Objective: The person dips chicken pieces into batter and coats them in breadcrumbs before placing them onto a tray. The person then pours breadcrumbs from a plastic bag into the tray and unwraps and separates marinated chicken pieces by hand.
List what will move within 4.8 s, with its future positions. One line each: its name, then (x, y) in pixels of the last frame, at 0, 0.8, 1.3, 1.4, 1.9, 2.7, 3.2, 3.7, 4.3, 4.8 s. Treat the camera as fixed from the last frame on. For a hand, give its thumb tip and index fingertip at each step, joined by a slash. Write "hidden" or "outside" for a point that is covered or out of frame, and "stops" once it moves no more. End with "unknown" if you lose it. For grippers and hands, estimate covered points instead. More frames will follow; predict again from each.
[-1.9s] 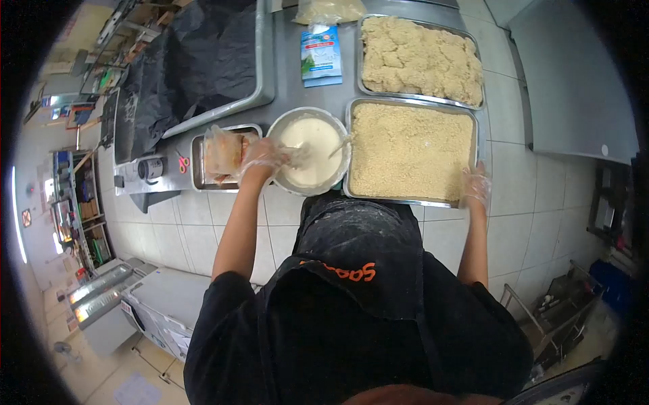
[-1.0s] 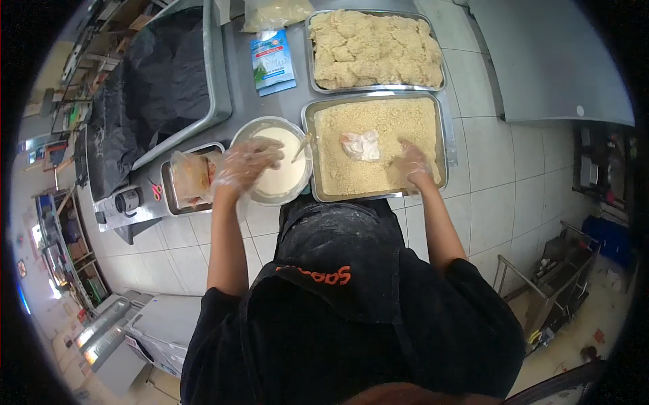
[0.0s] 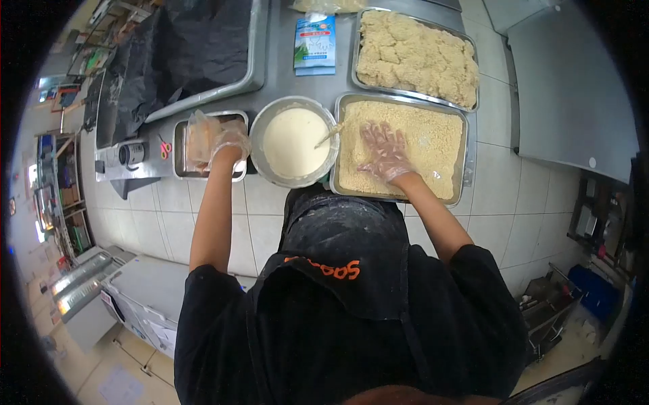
chicken piece: (378, 148) (378, 145) (391, 141) (391, 141) (387, 144) (392, 140) (395, 138) (418, 142) (427, 38) hidden
chicken piece: hidden hidden (228, 143) (228, 142) (240, 147) (272, 148) (277, 144) (273, 145) (275, 145) (267, 135)
left hand: (244, 139)/(242, 131) (229, 128)/(212, 116) (220, 144)/(208, 117) (219, 146)/(206, 118) (237, 142)/(236, 135) (283, 152)/(276, 146) (288, 149)/(278, 139) (283, 151)/(277, 142) (282, 148)/(274, 142) (278, 134)/(268, 132)
right hand: (362, 168)/(367, 127) (389, 164)/(385, 135) (424, 169)/(427, 151) (420, 164)/(432, 145) (366, 149)/(386, 123) (407, 138)/(420, 128) (392, 143)/(400, 129) (425, 150)/(427, 132) (440, 42)/(433, 29) (349, 109)/(341, 103)

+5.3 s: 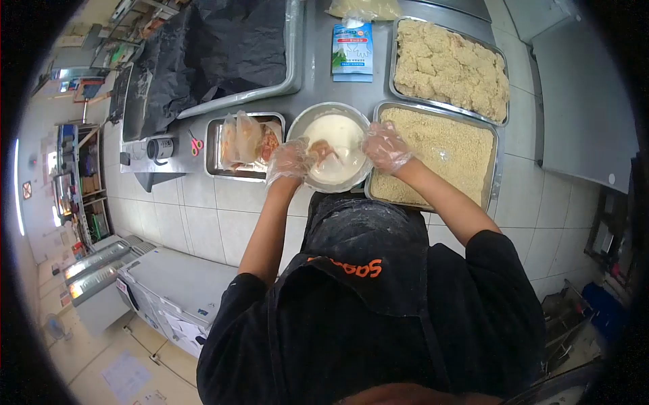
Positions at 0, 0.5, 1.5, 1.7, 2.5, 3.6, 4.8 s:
chicken piece: (319, 152) (324, 152) (317, 149) (373, 159) hidden (420, 151) (420, 148)
left hand: (326, 152)/(316, 151) (335, 163)/(325, 155) (327, 154)/(313, 151) (377, 159)/(364, 151) (269, 136)/(260, 132) (279, 136)/(278, 130) (277, 138)/(275, 132)
right hand: (373, 153)/(371, 151) (370, 164)/(368, 161) (491, 186)/(501, 181) (488, 186)/(496, 178) (444, 159)/(447, 137) (414, 162)/(418, 137) (448, 167)/(460, 148)

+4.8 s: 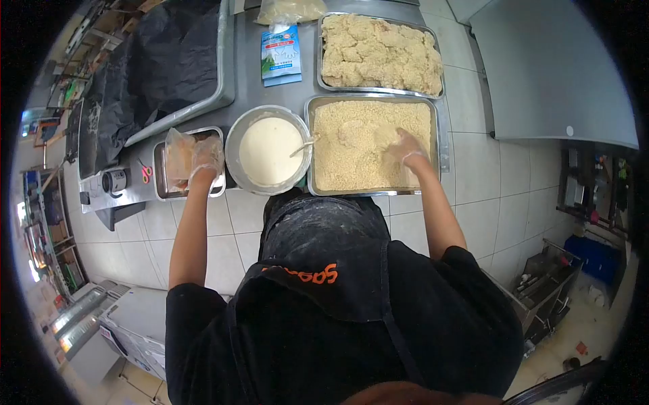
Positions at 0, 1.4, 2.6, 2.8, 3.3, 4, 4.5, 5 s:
metal spoon: (302, 148) (302, 148) (302, 148) (302, 148) (296, 144) (291, 156) (298, 159) (291, 165)
chicken piece: (358, 136) (366, 138) (397, 67) (395, 71) hidden hidden hidden hidden
chicken piece: hidden (266, 160) (255, 153) (256, 153) (258, 149) (251, 152) (253, 148) (252, 156)
left hand: (217, 150)/(215, 146) (255, 144)/(259, 143) (260, 152)/(254, 142) (258, 152)/(250, 150) (265, 160)/(259, 155) (265, 167)/(260, 153) (264, 158)/(265, 147) (258, 158)/(255, 154)
right hand: (390, 148)/(399, 128) (370, 131)/(370, 134) (406, 62)/(398, 49) (395, 48)/(393, 37) (296, 143)/(300, 140) (299, 156)/(299, 151) (302, 164)/(300, 161) (302, 165)/(301, 165)

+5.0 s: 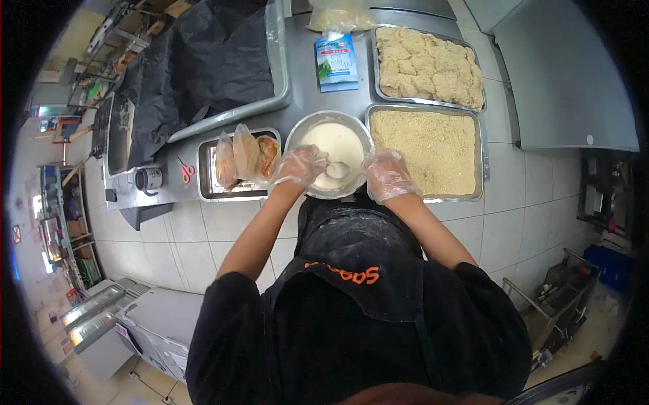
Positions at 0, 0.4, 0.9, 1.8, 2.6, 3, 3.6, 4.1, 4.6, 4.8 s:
metal spoon: (353, 170) (363, 154) stops
chicken piece: (317, 159) (320, 160) (331, 162) hidden (407, 152) (411, 148) (418, 144) stops
chicken piece: hidden hidden hidden hidden hidden hidden hidden (273, 165) (331, 180) (336, 182)
left hand: (325, 161)/(319, 157) (313, 153)/(299, 154) (327, 155)/(311, 152) (280, 155)/(267, 142) (278, 158)/(273, 155) (281, 161)/(275, 157) (263, 148)/(247, 136) (275, 151)/(255, 139) (339, 170)/(334, 165) (336, 173)/(333, 169)
right hand: (372, 170)/(371, 170) (446, 152)/(450, 144) (483, 173)/(490, 166) (439, 153)/(437, 133) (393, 175)/(393, 139) (407, 163)/(406, 133) (427, 181)/(415, 173) (439, 159)/(451, 144) (396, 153)/(406, 123) (402, 151)/(408, 124)

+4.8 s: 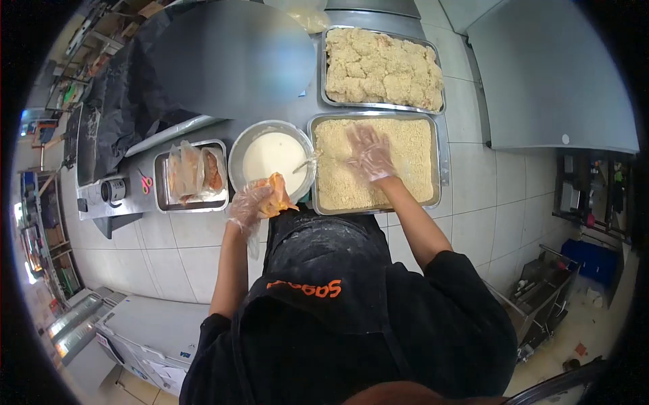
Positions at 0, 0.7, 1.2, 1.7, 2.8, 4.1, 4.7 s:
metal spoon: (305, 164) (305, 164) (305, 164) (305, 164) (305, 164) (295, 175) (307, 164)
chicken piece: (365, 150) (368, 155) (366, 157) (394, 151) hidden hidden hidden
chicken piece: (274, 195) (269, 176) (248, 160) (250, 166) (256, 166) (268, 168) (259, 168)
left hand: (271, 186)/(272, 182) (270, 182)/(265, 167) (255, 169)/(257, 159) (255, 174)/(255, 165) (259, 173)/(250, 166) (271, 177)/(263, 174) (258, 159)/(241, 156)
right hand: (348, 159)/(355, 130) (366, 152)/(369, 149) (375, 164)/(376, 149) (406, 150)/(407, 138) (397, 89)/(391, 70) (312, 174)/(313, 172) (421, 155)/(425, 144)

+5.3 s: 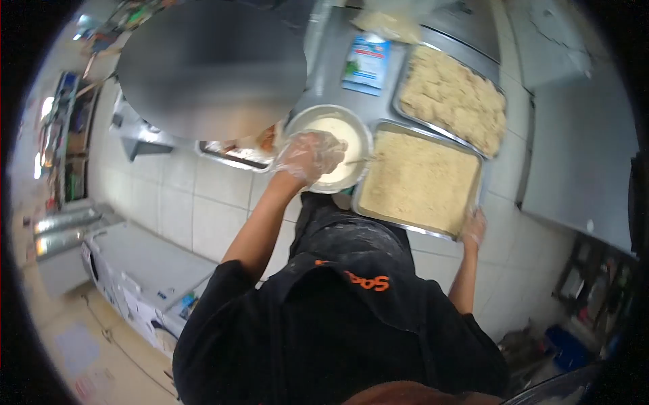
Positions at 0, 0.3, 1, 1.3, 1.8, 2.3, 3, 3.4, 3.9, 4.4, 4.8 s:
chicken piece: (333, 155) (401, 179) (401, 176) (401, 175) (401, 174) (399, 169) (415, 173) (415, 173) (414, 172) (421, 173) hidden
chicken piece: hidden hidden hidden hidden hidden hidden hidden hidden (268, 127) (311, 158) (326, 157)
left hand: (345, 156)/(335, 150) (392, 172)/(391, 161) (265, 126)/(264, 107) (280, 136)/(276, 123) (271, 137)/(270, 129) (274, 132)/(269, 122) (272, 134)/(270, 127) (272, 130)/(271, 123) (267, 116)/(253, 106) (312, 148)/(312, 138) (334, 157)/(334, 153)
right hand: (470, 210)/(480, 205) (453, 210)/(471, 199) (449, 171)/(455, 152) (432, 181)/(433, 163) (383, 185)/(391, 154) (404, 185)/(404, 158) (429, 215)/(424, 204) (430, 198)/(444, 183) (395, 177)/(412, 152) (407, 178)/(420, 153) (435, 185)/(439, 185)

